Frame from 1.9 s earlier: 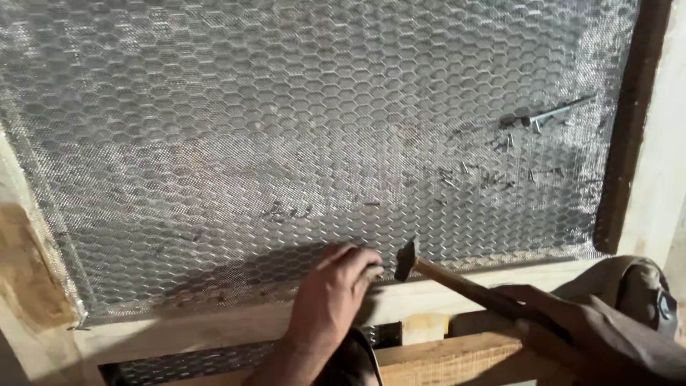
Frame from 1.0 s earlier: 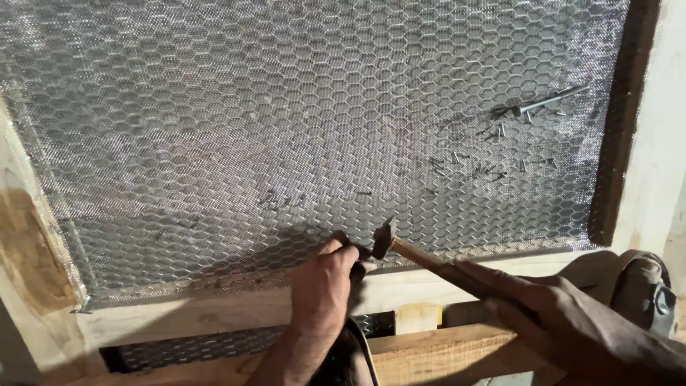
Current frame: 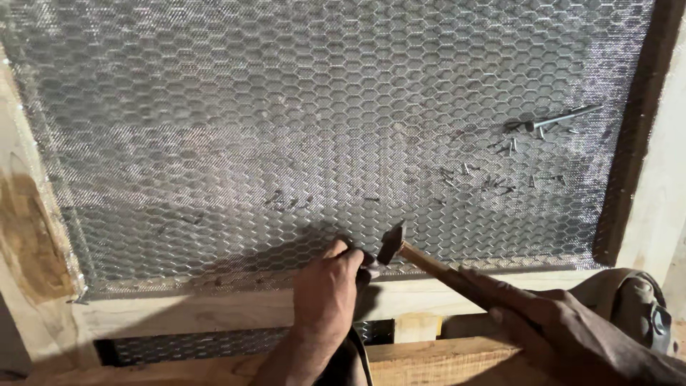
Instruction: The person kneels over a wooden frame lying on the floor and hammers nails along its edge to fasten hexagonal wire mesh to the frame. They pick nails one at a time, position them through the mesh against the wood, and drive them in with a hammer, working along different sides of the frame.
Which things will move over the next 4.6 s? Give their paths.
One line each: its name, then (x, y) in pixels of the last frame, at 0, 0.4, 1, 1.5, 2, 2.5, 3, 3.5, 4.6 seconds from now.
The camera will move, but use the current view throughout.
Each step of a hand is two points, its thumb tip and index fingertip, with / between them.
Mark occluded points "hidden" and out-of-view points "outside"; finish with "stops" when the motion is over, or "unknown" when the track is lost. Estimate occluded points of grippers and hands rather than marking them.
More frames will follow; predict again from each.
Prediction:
wooden-handled hammer: (465, 286) (464, 289) (468, 299) (463, 295) (453, 279) (452, 267) (444, 264) (474, 228) (474, 228)
left hand: (351, 264)/(357, 260) (341, 257)/(354, 246) (355, 267)/(365, 263) (351, 263)/(357, 254) (349, 259)/(350, 256) (349, 255)/(349, 249) (345, 254)/(352, 251) (373, 203)/(360, 157) (398, 204)/(382, 190)
right hand: (484, 310)/(458, 275) (485, 306)/(459, 268) (499, 345)/(476, 291) (492, 323)/(478, 284) (476, 298)/(465, 266) (462, 286)/(454, 255) (454, 275)/(446, 245) (477, 216)/(459, 177) (427, 259)/(427, 250)

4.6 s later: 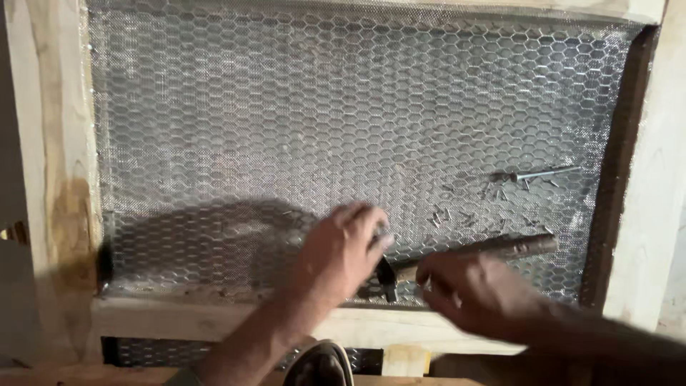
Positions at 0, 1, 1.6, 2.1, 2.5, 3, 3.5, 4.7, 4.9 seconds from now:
wooden-handled hammer: (469, 255) (469, 255) (469, 255) (469, 255) (469, 255) (469, 255) (453, 312) (442, 341) (441, 338)
left hand: (396, 238)/(382, 225) (382, 284)/(371, 231) outside/(277, 247) outside/(340, 228) outside/(320, 270) (365, 310)/(369, 290) (353, 313)/(355, 300) (343, 308)/(345, 297) (339, 303)/(345, 297)
right hand: (420, 294)/(422, 286) (493, 252)/(480, 209) (492, 357)/(468, 301) outside/(473, 345) (449, 384)/(425, 320) (430, 346)/(394, 300) (423, 334)/(396, 292) (466, 378)/(446, 314) (463, 367)/(444, 318)

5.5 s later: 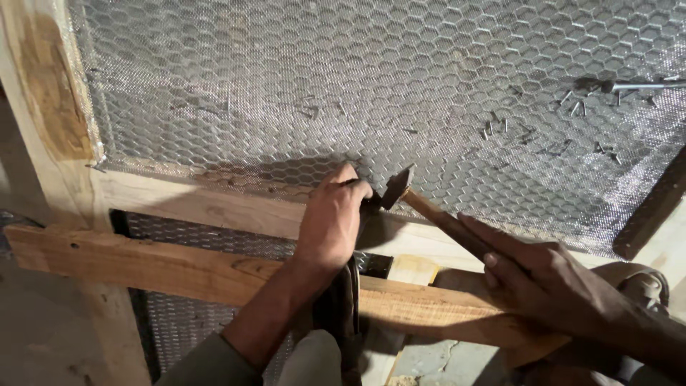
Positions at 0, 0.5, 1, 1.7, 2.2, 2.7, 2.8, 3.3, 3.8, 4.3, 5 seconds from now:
wooden-handled hammer: (469, 239) (468, 234) (476, 234) (464, 223) (461, 219) (455, 229) (467, 217) (479, 205) (484, 193) (523, 193) (534, 253)
small metal nail: (409, 131) (409, 131) (409, 131) (409, 131) (409, 131) (409, 131) (409, 131) (409, 131) (409, 131) (409, 131) (368, 106)
left hand: (354, 197)/(365, 193) (353, 192)/(373, 179) (356, 196)/(373, 190) (356, 199)/(355, 190) (352, 193)/(354, 186) (345, 185)/(354, 183) (345, 186)/(351, 183) (348, 193)/(351, 188) (343, 187)/(348, 186) (394, 161)/(393, 137) (379, 120)/(375, 109)
right hand: (486, 261)/(467, 213) (491, 252)/(468, 210) (504, 255)/(483, 215) (484, 243)/(467, 204) (485, 240)/(467, 198) (481, 244)/(456, 201) (492, 238)/(474, 197) (495, 241)/(478, 202) (491, 239)/(468, 199) (542, 227)/(526, 186) (531, 271)/(501, 234)

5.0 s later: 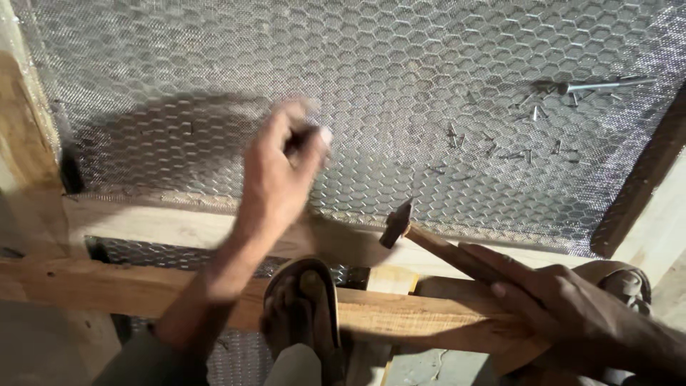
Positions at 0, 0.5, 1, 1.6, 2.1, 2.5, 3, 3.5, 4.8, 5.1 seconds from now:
wooden-handled hammer: (474, 268) (483, 257) (476, 252) (476, 249) (471, 226) (472, 222) (467, 226) (507, 175) (497, 219) (581, 182)
small metal nail: (319, 125) (378, 219) (382, 218) (379, 218) hidden hidden hidden hidden hidden hidden
left hand: (325, 140)/(321, 129) (371, 221)/(371, 212) (355, 215)/(373, 209) (361, 223)/(366, 211) (353, 203)/(356, 199) (341, 202)/(350, 194) (344, 204)/(351, 194) (352, 213)/(354, 210) (377, 190)/(376, 168) (438, 190)/(437, 188)
right hand: (489, 281)/(462, 244) (513, 281)/(483, 239) (495, 273)/(469, 231) (487, 268)/(464, 221) (489, 257)/(459, 218) (488, 241)/(460, 203) (500, 247)/(469, 209) (518, 223)/(514, 174) (517, 245)/(497, 205) (604, 228)/(598, 178)

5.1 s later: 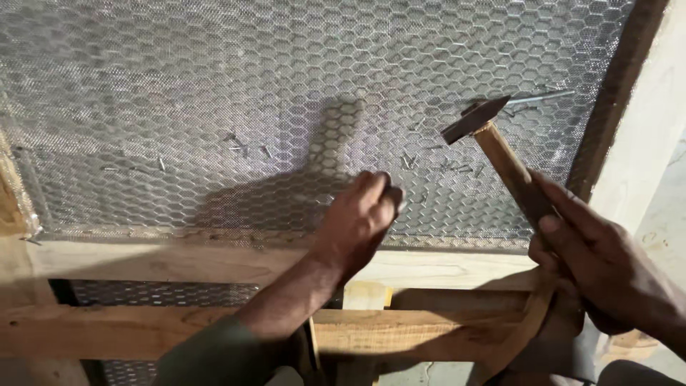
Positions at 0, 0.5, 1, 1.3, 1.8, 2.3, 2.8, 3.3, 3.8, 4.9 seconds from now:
wooden-handled hammer: (520, 184) (481, 231) (481, 257) (478, 260) (466, 257) (475, 256) (475, 253) (469, 257) (464, 258) (461, 262)
small metal nail: hidden (286, 129) (377, 225) (393, 236) (332, 187) (390, 235) (388, 235) (382, 237) hidden hidden
left hand: (394, 202)/(393, 201) (285, 146)/(280, 126) (374, 226)/(371, 218) (383, 235)/(382, 226) (334, 192)/(332, 182) (359, 233)/(380, 225) (362, 236)/(375, 224) (360, 230)/(369, 227) (358, 232)/(363, 222) (352, 232)/(356, 221)
right hand: (543, 225)/(534, 180) (510, 262)/(498, 223) (503, 274)/(489, 240) (499, 275)/(481, 247) (489, 274)/(466, 240) (492, 271)/(470, 242) (499, 270)/(485, 240) (493, 282)/(472, 244) (487, 273)/(463, 234) (481, 282)/(456, 234)

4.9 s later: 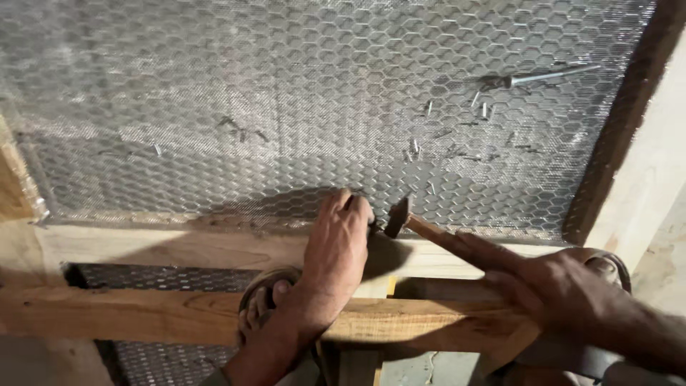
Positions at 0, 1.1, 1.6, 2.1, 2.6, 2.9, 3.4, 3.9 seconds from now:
wooden-handled hammer: (467, 252) (481, 234) (530, 211) (571, 179) (517, 257) (509, 260) (503, 264) (498, 252)
small metal nail: hidden hidden hidden (373, 176) (419, 222) (423, 229) (417, 233) hidden
left hand: (352, 219)/(357, 207) (365, 219)/(372, 201) (387, 205)/(391, 200) (370, 185)/(370, 166) (411, 228)/(412, 214) (411, 234)/(413, 222) (399, 217)/(400, 219) (390, 214)/(392, 207)
right hand: (489, 273)/(463, 223) (507, 269)/(486, 216) (548, 252)/(545, 207) (576, 217)/(579, 164) (546, 290)/(540, 243) (540, 291)/(521, 243) (528, 294)/(507, 246) (522, 268)/(496, 229)

